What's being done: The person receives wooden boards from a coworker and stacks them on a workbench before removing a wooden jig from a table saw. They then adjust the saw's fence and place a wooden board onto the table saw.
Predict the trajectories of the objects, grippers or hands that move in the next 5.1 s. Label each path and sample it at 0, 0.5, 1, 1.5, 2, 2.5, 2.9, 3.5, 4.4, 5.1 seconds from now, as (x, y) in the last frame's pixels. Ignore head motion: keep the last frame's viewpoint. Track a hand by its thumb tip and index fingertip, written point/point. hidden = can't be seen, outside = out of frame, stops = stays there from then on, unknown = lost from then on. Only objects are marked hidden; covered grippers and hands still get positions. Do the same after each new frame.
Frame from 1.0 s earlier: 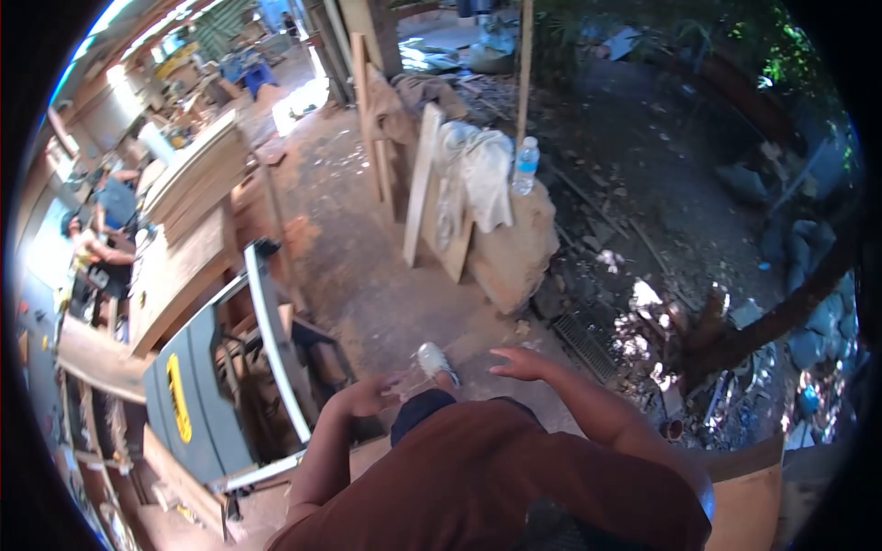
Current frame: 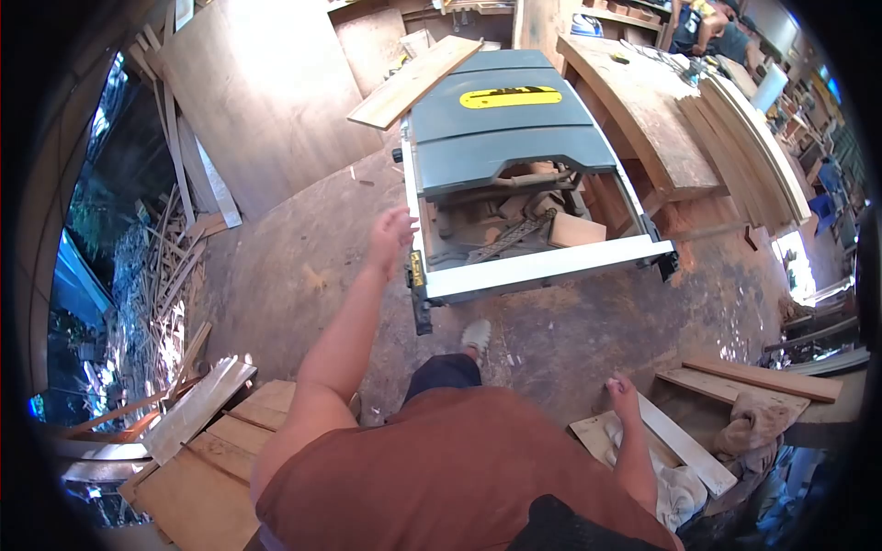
wide light wooden board: (415, 80) (415, 80) (391, 85) (408, 63) (679, 73) (782, 207) (803, 197) (793, 175) (805, 178) hidden
left hand: (409, 217)/(415, 211) (381, 118)/(386, 137) (353, 114)/(365, 115) (330, 174)/(338, 161) (617, 106)/(615, 101) (741, 150)/(741, 153) (773, 115)/(772, 124) (779, 113)/(771, 105) (811, 156)/(808, 144) (825, 221)/(825, 221)
right hand: (608, 383)/(614, 377) (528, 357)/(543, 355) (617, 405)/(615, 400) (758, 539)/(745, 526) (803, 274)/(800, 262) (838, 303)/(833, 290) (847, 280)/(850, 279) (839, 229)/(835, 227) (805, 291)/(801, 293) (804, 345)/(800, 348)

